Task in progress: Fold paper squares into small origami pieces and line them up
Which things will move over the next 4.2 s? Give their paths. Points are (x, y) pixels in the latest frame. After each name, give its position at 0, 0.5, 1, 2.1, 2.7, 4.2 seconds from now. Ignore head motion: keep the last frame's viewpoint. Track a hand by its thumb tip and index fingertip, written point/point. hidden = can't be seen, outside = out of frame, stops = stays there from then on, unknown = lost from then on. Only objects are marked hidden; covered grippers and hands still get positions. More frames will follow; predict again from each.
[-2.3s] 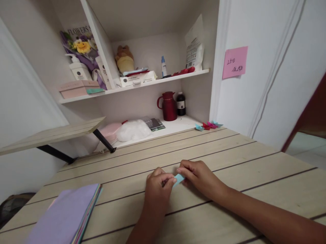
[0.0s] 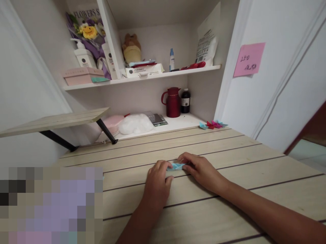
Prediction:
light blue origami paper boat: (176, 166) (175, 168) (177, 171) (180, 174) (181, 169) (178, 171)
left hand: (169, 178)/(174, 171) (164, 174)/(170, 175) (169, 174)/(175, 178) (177, 179)/(181, 181) (173, 178)/(178, 179) (168, 174)/(172, 167)
right hand: (185, 167)/(179, 164) (187, 168)/(184, 169) (188, 167)/(182, 170) (185, 172)/(182, 176) (189, 162)/(183, 159) (186, 182)/(186, 179)

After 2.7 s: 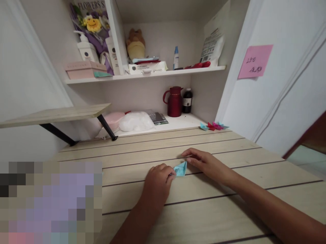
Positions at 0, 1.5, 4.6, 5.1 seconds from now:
light blue origami paper boat: (180, 169) (178, 170) (197, 127) (197, 127)
left hand: (172, 176)/(176, 178) (166, 172)/(171, 166) unknown
right hand: (188, 162)/(182, 159) (185, 181)/(185, 178) (201, 127)/(201, 128) (200, 126)/(200, 127)

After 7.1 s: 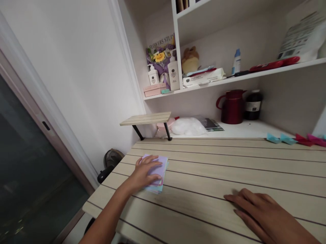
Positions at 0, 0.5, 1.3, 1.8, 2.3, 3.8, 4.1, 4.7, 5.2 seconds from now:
purple paper square: (154, 169) (154, 169) (154, 169) (153, 169) (188, 154) (227, 175) (225, 174) (233, 177) (230, 178)
left hand: (161, 180)/(162, 165) (157, 195)/(160, 169) (156, 187)/(159, 170) (157, 177)/(153, 178) (186, 143)/(184, 144) (226, 169)/(222, 162) (226, 169)/(224, 164) (226, 165)/(222, 168) (221, 162)/(217, 166)
right hand: (238, 214)/(225, 199) (242, 219)/(228, 200) (242, 219)/(229, 201) (240, 216)/(228, 200) (237, 183)/(223, 155) (250, 172)/(242, 162) (252, 170)/(245, 163) (258, 162)/(261, 167) (251, 171)/(254, 174)

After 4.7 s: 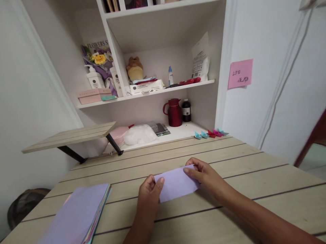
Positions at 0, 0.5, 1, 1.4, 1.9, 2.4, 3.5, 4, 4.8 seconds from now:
purple paper square: (176, 183) (174, 185) (171, 187) (178, 190) (178, 189) (180, 185) (181, 181) (165, 185) (206, 211)
left hand: (164, 178)/(163, 182) (160, 177)/(159, 181) (155, 178)/(160, 176) (170, 196)/(183, 195) (171, 197)/(183, 192) (169, 200)/(184, 198) (183, 196)/(181, 189) (161, 177)/(161, 182) (180, 205)/(196, 205)
right hand: (186, 169)/(189, 172) (182, 179)/(186, 179) (197, 191)/(190, 198) (194, 190)/(184, 190) (182, 185)/(183, 182) (195, 169)/(193, 167) (179, 177)/(180, 173) (181, 185)/(172, 166) (188, 193)/(191, 197)

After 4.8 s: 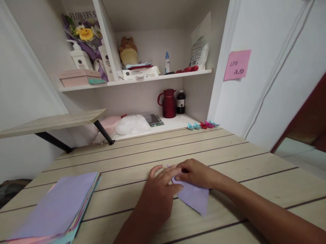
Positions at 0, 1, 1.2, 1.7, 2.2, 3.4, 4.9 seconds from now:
purple paper square: (194, 195) (172, 172) (172, 177) (167, 176) (167, 171) (162, 164) (168, 178)
left hand: (170, 190)/(185, 189) (158, 190)/(169, 176) (158, 190)/(170, 182) (154, 190)/(168, 181) (154, 198)/(169, 181) (161, 169)/(159, 168) (147, 162)/(153, 162)
right hand: (178, 179)/(180, 182) (184, 170)/(167, 160) (181, 178)/(173, 180) (171, 172)/(173, 171) (183, 157)/(181, 156) (166, 166)/(173, 167) (165, 178)/(170, 176)

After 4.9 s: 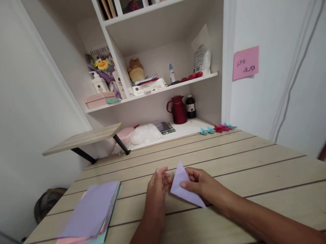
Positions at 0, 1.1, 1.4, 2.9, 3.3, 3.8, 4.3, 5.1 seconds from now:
purple paper square: (184, 186) (180, 181) (183, 183) (185, 200) (188, 204) (191, 204) (189, 201) (189, 209)
left hand: (162, 170)/(168, 170) (172, 174)/(176, 183) (174, 176)/(176, 188) (170, 187)/(182, 186) (174, 194)/(186, 193) (181, 203)/(188, 205) (184, 196)/(181, 200) (186, 206)/(179, 205)
right hand: (181, 186)/(186, 184) (189, 166)/(180, 160) (188, 168)/(183, 168) (194, 194)/(188, 192) (201, 196)/(186, 196) (202, 198)/(192, 201) (196, 195)/(196, 196) (193, 206)/(194, 202)

